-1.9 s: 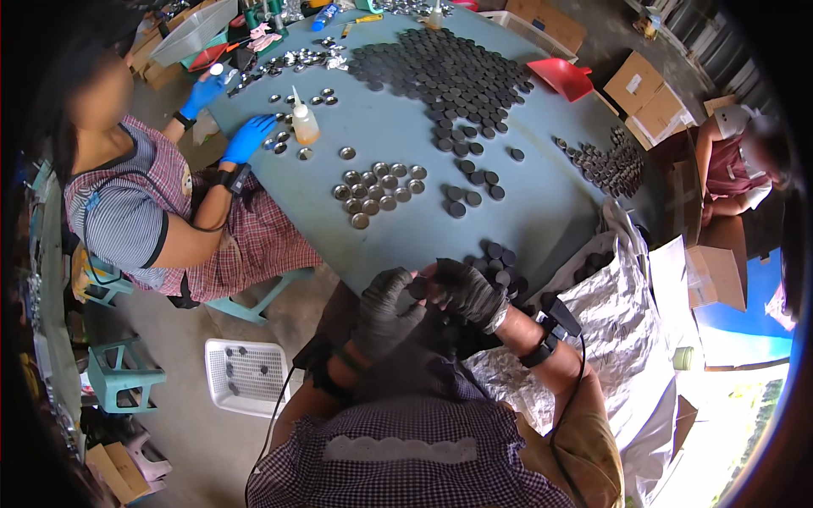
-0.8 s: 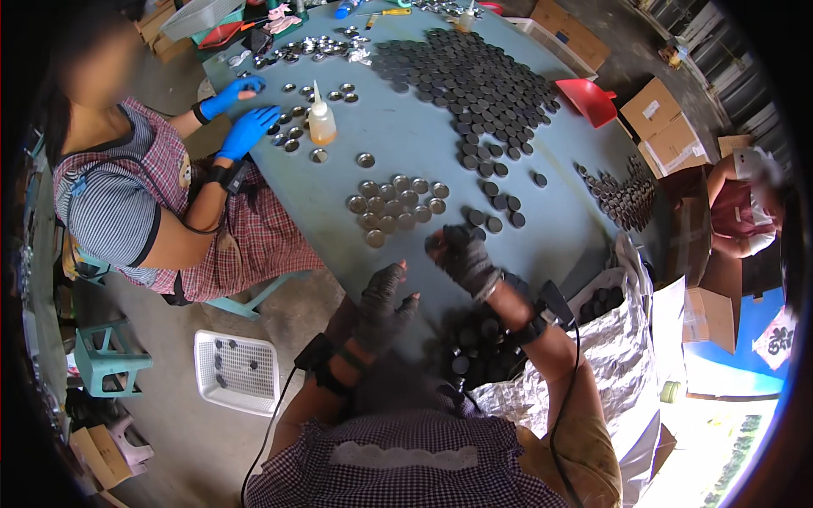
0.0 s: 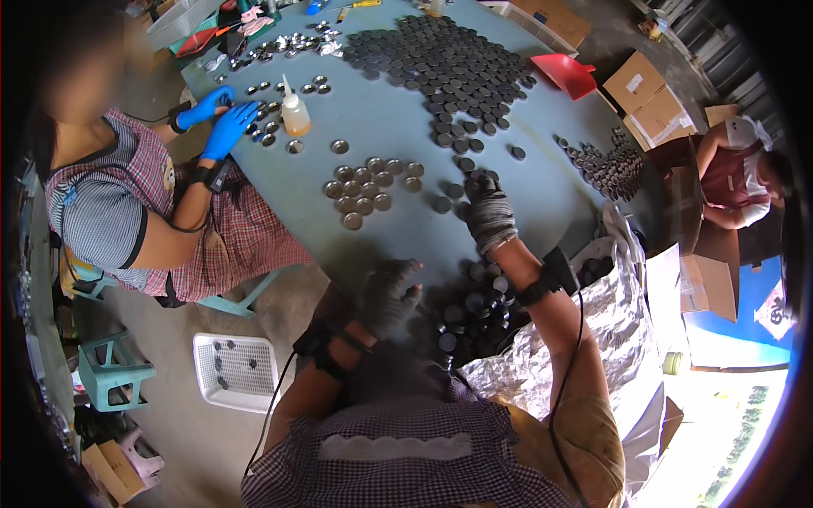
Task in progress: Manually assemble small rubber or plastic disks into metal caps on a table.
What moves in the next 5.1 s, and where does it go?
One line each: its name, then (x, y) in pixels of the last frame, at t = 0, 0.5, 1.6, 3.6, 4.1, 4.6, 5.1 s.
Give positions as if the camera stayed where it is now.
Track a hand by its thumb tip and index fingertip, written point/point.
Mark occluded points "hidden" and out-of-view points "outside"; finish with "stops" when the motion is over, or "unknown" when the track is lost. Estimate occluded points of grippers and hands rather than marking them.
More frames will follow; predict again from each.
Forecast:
black disk: hidden (481, 253) (414, 236) hidden hidden hidden hidden
black disk: hidden hidden hidden (430, 242) (420, 185) (453, 162) hidden
left hand: (416, 286)/(419, 265) (466, 271)/(481, 264) (413, 254)/(405, 231) (430, 258)/(426, 232) (415, 250)/(407, 228) (421, 252)/(418, 235) (487, 276)/(498, 270)
right hand: (465, 202)/(467, 180) (506, 243)/(512, 221) (414, 242)/(416, 231) (444, 247)/(440, 228) (416, 191)/(420, 185) (445, 180)/(447, 164) (510, 222)/(518, 197)

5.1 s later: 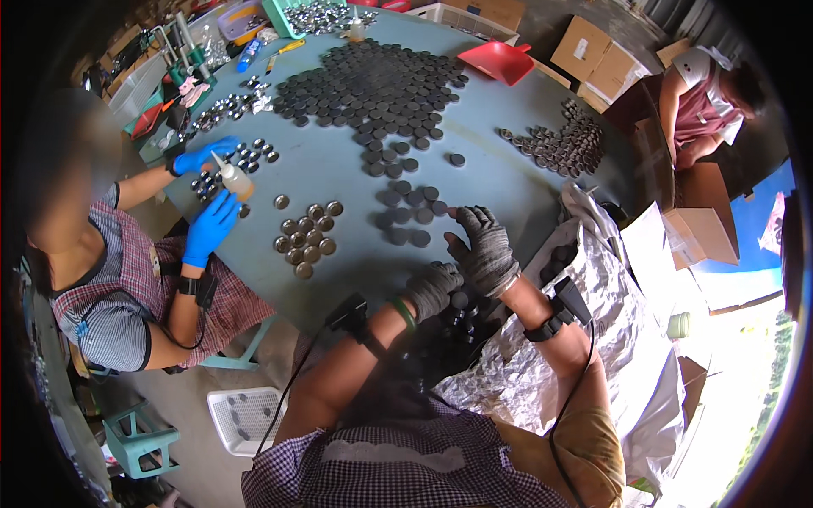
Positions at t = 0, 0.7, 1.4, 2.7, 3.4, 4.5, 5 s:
black disk: hidden (387, 269) (363, 229) hidden hidden hidden hidden
black disk: hidden hidden hidden (452, 272) (395, 260) hidden hidden
black disk: hidden hidden hidden hidden hidden (431, 323) (400, 300)
left hand: (452, 291)/(463, 282) (393, 288)/(382, 268) (371, 276)/(359, 259) (445, 277)/(457, 266) (373, 288)/(360, 268) (421, 328)/(423, 305) (407, 315)/(401, 292)
right hand: (452, 237)/(453, 211) (401, 263)/(393, 246) (356, 237)/(361, 234) (468, 235)/(468, 214) (387, 269)/(382, 256) (412, 240)/(411, 213) (418, 267)/(413, 252)

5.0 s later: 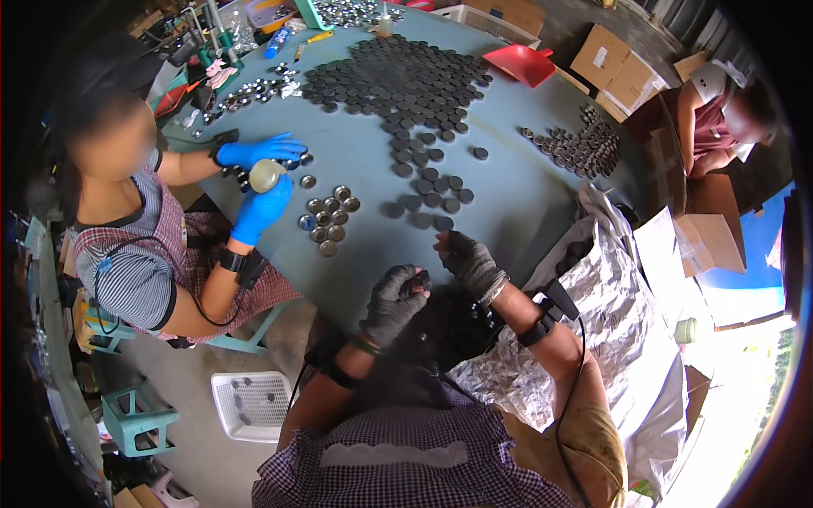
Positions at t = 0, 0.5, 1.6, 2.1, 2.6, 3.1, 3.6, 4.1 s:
black disk: (420, 282) (385, 268) (406, 206) hidden hidden hidden hidden hidden
black disk: hidden hidden hidden hidden (411, 274) (406, 285) stops
left hand: (426, 297)/(422, 274) (392, 283)/(382, 259) (369, 281)/(363, 268) (467, 318)/(477, 301) (404, 283)/(399, 264) (401, 297)/(396, 281) (402, 301)/(398, 291) (413, 298)/(405, 278)
right hand: (438, 252)/(434, 237) (417, 268)/(408, 255) (406, 216)/(403, 208) (457, 245)/(456, 222) (429, 273)/(422, 265) (419, 294)/(412, 278) stops

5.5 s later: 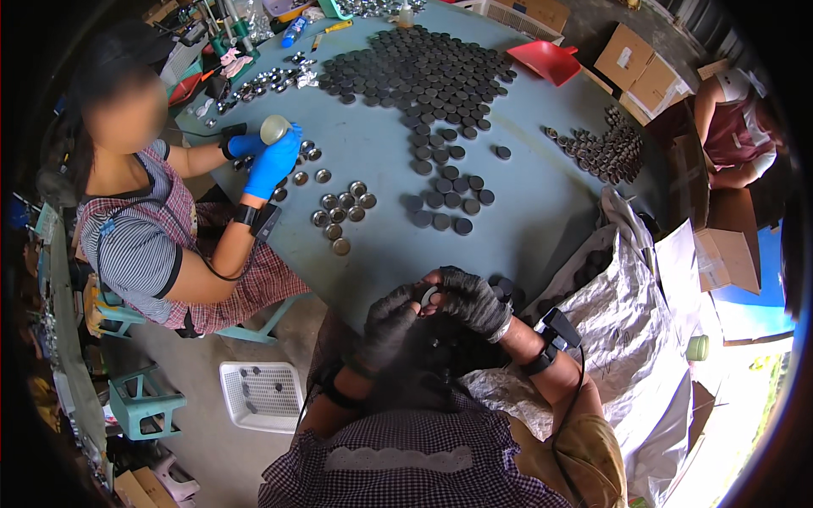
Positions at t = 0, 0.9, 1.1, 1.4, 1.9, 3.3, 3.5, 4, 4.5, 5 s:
black disk: (428, 297) (419, 304) (420, 306) (421, 305) (426, 297) (376, 197) (380, 204) hidden hidden hidden
black disk: hidden hidden hidden hidden hidden hidden hidden hidden (429, 282) (408, 274)
left hand: (421, 306)/(429, 287) (414, 312)/(412, 298) (415, 315)/(414, 303) (418, 313)/(415, 304) (430, 318)/(423, 287) (368, 271)/(356, 255) (369, 270)/(358, 255) (463, 319)/(467, 297) (432, 298)/(426, 273) (409, 288)/(399, 268)
right hand: (435, 302)/(426, 283) (432, 312)/(432, 294) (431, 312)/(430, 298) (429, 312)/(429, 298) (436, 291)/(423, 285) (372, 204)/(376, 197) (385, 212)/(381, 207) (447, 231)/(448, 202) (453, 262)/(442, 248) (417, 277)/(411, 265)

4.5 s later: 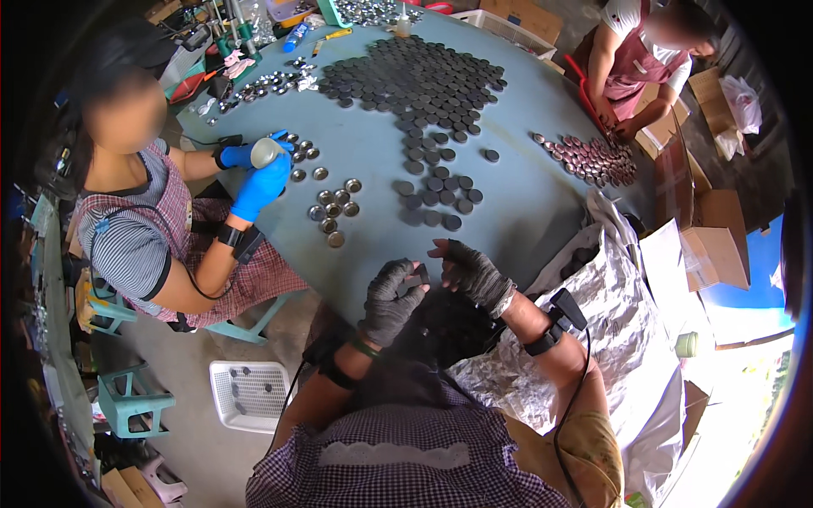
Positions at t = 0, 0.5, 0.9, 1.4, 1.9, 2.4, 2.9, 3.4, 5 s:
black disk: (420, 273) (401, 267) (346, 243) (405, 220) hidden hidden hidden hidden hidden
black disk: hidden hidden hidden hidden hidden (423, 277) (399, 270) (379, 242) hidden
left hand: (423, 289)/(418, 265) (401, 280)/(392, 260) (341, 281)/(329, 269) (383, 303)/(378, 287) (438, 324)/(442, 301) (419, 289)/(415, 264) (400, 285)/(386, 253) (374, 264)/(352, 236) (395, 301)/(395, 280)
right hand: (444, 256)/(433, 243) (410, 269)/(404, 259) (347, 252)/(352, 239) (412, 228)/(410, 210) (437, 266)/(438, 241) (428, 274)/(419, 268) (425, 273)/(417, 260) (376, 250)/(375, 238) (425, 271)/(421, 251)

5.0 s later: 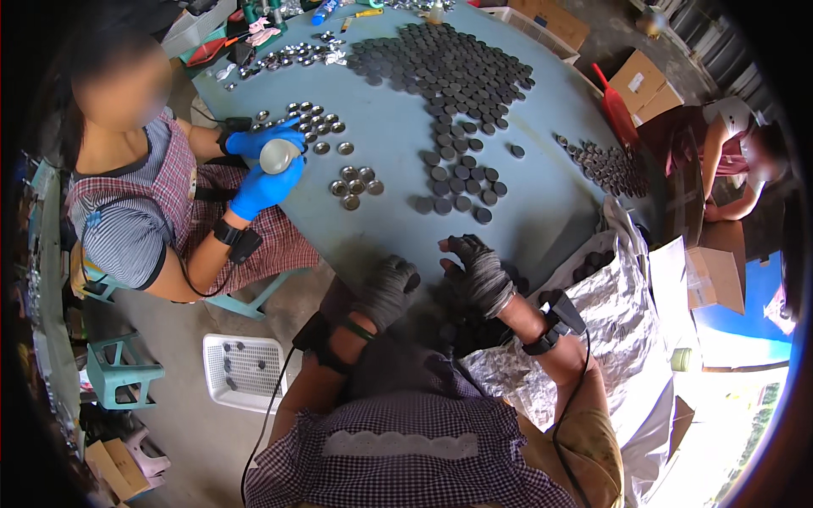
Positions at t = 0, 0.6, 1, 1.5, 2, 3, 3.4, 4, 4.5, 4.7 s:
black disk: (412, 282) (402, 266) (398, 229) (403, 190) hidden hidden hidden hidden hidden hidden
black disk: hidden hidden hidden hidden hidden (384, 231) (363, 208) hidden hidden hidden
left hand: (412, 288)/(414, 266) (407, 280)/(398, 258) (391, 256)/(380, 235) (386, 246)/(381, 231) (448, 301)/(452, 278) (379, 255)/(367, 234) (364, 254)/(354, 238) (454, 295)/(467, 279) (441, 266)/(438, 235) (433, 264)/(423, 230)
right hand: (449, 260)/(447, 240) (428, 270)/(420, 256) (394, 234)/(393, 224) (402, 194)/(406, 186) (451, 242)/(454, 219) (381, 239)/(383, 228) (367, 213)/(366, 205) (461, 230)/(466, 205) (448, 252)/(442, 248) (444, 247)/(431, 240)

